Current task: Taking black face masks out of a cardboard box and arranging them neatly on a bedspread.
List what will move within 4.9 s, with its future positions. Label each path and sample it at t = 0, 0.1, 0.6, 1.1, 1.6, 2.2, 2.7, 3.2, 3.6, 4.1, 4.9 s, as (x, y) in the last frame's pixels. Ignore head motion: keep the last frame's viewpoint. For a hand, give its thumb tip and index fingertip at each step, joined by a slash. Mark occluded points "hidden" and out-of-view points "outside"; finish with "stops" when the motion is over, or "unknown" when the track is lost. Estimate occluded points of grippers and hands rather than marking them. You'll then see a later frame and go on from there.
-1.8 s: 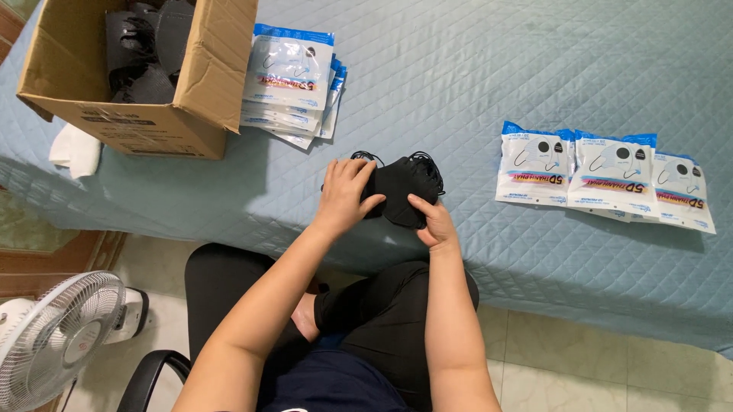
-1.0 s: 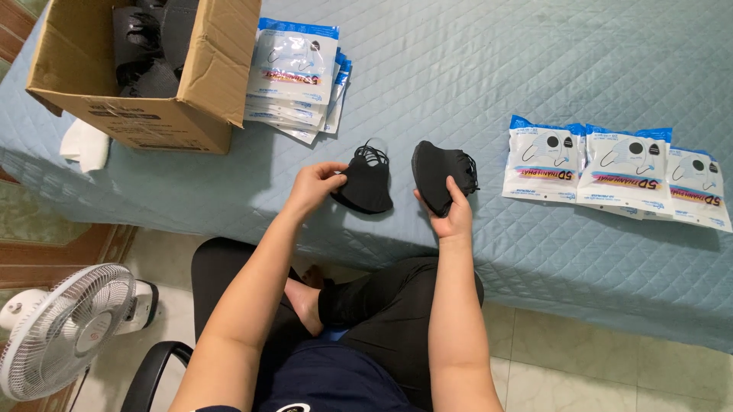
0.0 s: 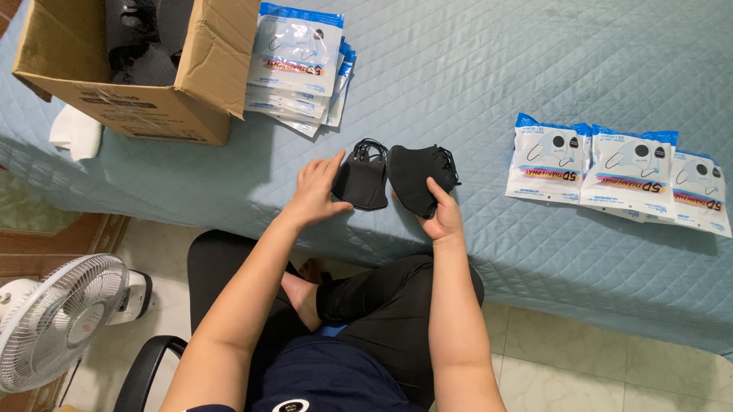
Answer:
bunch of black face masks: (419, 179) (415, 179) (409, 180) (417, 179) (416, 179) (419, 181) (447, 169) (431, 174) (418, 178) (417, 178) (412, 183)
black face mask: (418, 179) (414, 179) (407, 180) (415, 179) (411, 179) (401, 179) (365, 174) (364, 180) (365, 183) (365, 183) hidden
black face mask: hidden hidden hidden hidden hidden hidden (447, 169) (431, 174) (416, 178) (415, 178) (408, 184)
left hand: (350, 205)/(343, 150) (351, 209)/(344, 151) (354, 211)/(344, 151) (360, 208)/(344, 154) (389, 189)/(379, 139) (380, 169)/(382, 164) (344, 171)/(343, 160) (342, 182)/(334, 164) (366, 211)/(347, 153) (368, 207)/(346, 153) (390, 189)/(389, 156)
right hand: (427, 174)/(420, 165) (425, 176)/(420, 166) (418, 179)/(417, 166) (425, 177)/(425, 165) (421, 182)/(422, 168) (419, 182)/(418, 170) (450, 169)/(446, 165) (436, 175)/(433, 166) (423, 180)/(423, 170) (423, 181)/(426, 168) (411, 186)/(415, 170)

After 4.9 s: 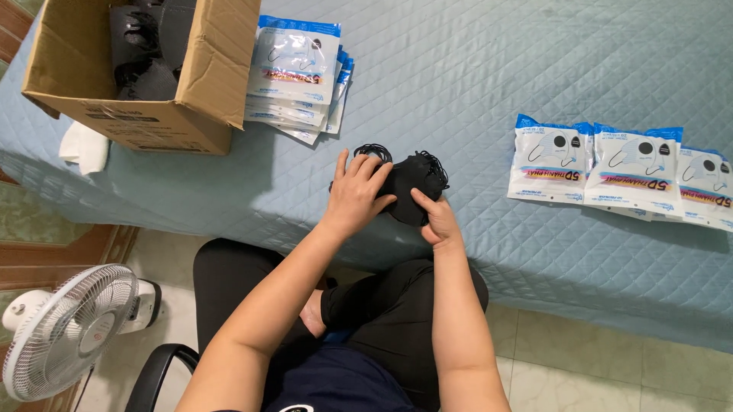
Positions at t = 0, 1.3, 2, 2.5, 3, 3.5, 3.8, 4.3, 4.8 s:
bunch of black face masks: (415, 188) (441, 178) (422, 184) (417, 185) stops
black face mask: (410, 189) (367, 185) (368, 186) (368, 186) (368, 186) hidden hidden hidden hidden
black face mask: hidden (441, 178) (421, 184) (414, 185) (413, 185) stops
left hand: (391, 195)/(389, 163) (341, 182)/(343, 173) (368, 217)/(349, 161) (369, 215)/(348, 161) (390, 200)/(378, 153) (389, 205)/(381, 165) (388, 203)/(382, 161) (386, 201)/(381, 161) (385, 204)/(380, 176)
right hand: (413, 191)/(417, 176) (446, 177)/(443, 172) (429, 184)/(427, 175) (422, 187)/(424, 172) (421, 187)/(423, 172) (415, 189)/(421, 172) stops

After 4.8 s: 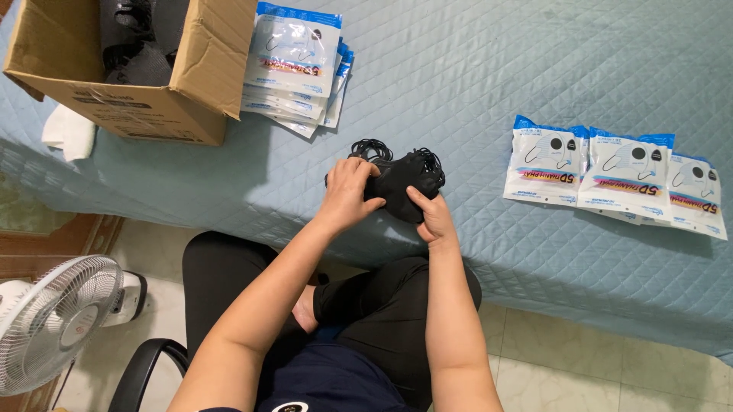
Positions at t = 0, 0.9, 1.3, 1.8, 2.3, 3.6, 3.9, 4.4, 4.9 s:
bunch of black face masks: (411, 185) (410, 187) (419, 184) (436, 178) (423, 182) (414, 183) (412, 184) (413, 186) (433, 177)
black face mask: (403, 187) (396, 187) (383, 167) (363, 180) (365, 184) (365, 182) (365, 182) hidden hidden
black face mask: hidden hidden hidden (436, 178) (422, 182) (412, 183) (408, 185) (403, 186) (371, 154)
left hand: (381, 204)/(377, 175) (375, 188)/(375, 179) (354, 161)/(360, 149) (336, 180)/(338, 171) (336, 183)/(337, 171) (376, 196)/(360, 151) (391, 196)/(378, 155) (376, 188)/(380, 176) (343, 164)/(344, 150)
right hand: (409, 191)/(414, 173) (407, 191)/(411, 173) (420, 182)/(422, 170) (441, 177)/(440, 170) (429, 181)/(430, 170) (420, 186)/(422, 172) (418, 187)/(422, 171) (414, 186)/(417, 172) (436, 177)/(436, 166)

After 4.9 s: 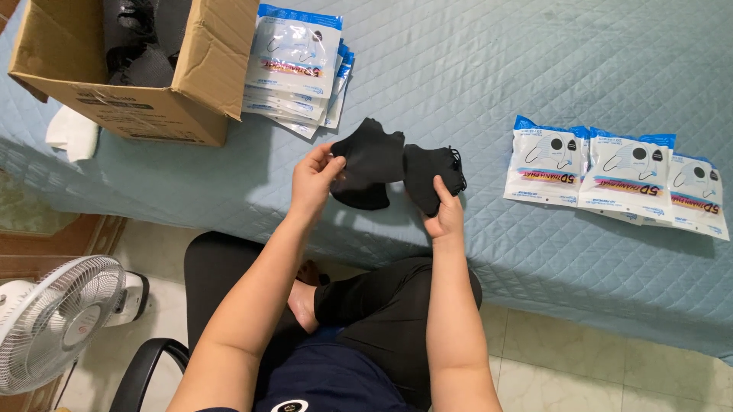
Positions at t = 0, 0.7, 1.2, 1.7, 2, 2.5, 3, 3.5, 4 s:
bunch of black face masks: (432, 177) (424, 180) (416, 182) (412, 182) (412, 184) (413, 182) (411, 184) (418, 182) (438, 175)
black face mask: (370, 153) (360, 180) (362, 181) (362, 181) (362, 181) (362, 181) hidden hidden hidden
black face mask: (432, 177) (423, 180) (414, 182) (409, 182) (410, 184) (409, 183) (406, 184) (398, 181) (362, 171)
left hand: (342, 163)/(343, 149) (333, 184)/(330, 167) (342, 187)/(330, 158) (363, 210)/(344, 156) (363, 210)/(344, 157) (384, 195)/(369, 149) (389, 195)/(383, 158) (367, 176)/(371, 167) (338, 174)/(337, 162)
right hand: (435, 177)/(435, 166) (431, 177)/(431, 167) (423, 180)/(423, 168) (421, 185)/(421, 172) (421, 186)/(421, 171) (422, 183)/(423, 168) (417, 187)/(420, 171) (420, 184)/(421, 170) (443, 175)/(443, 166)

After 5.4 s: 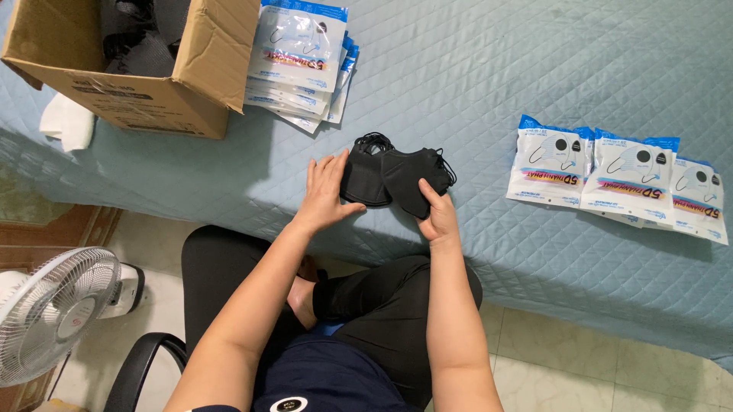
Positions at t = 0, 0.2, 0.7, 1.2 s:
left hand: (364, 208)/(346, 148) (366, 207)/(346, 148) (370, 200)/(350, 147) (390, 200)/(385, 153)

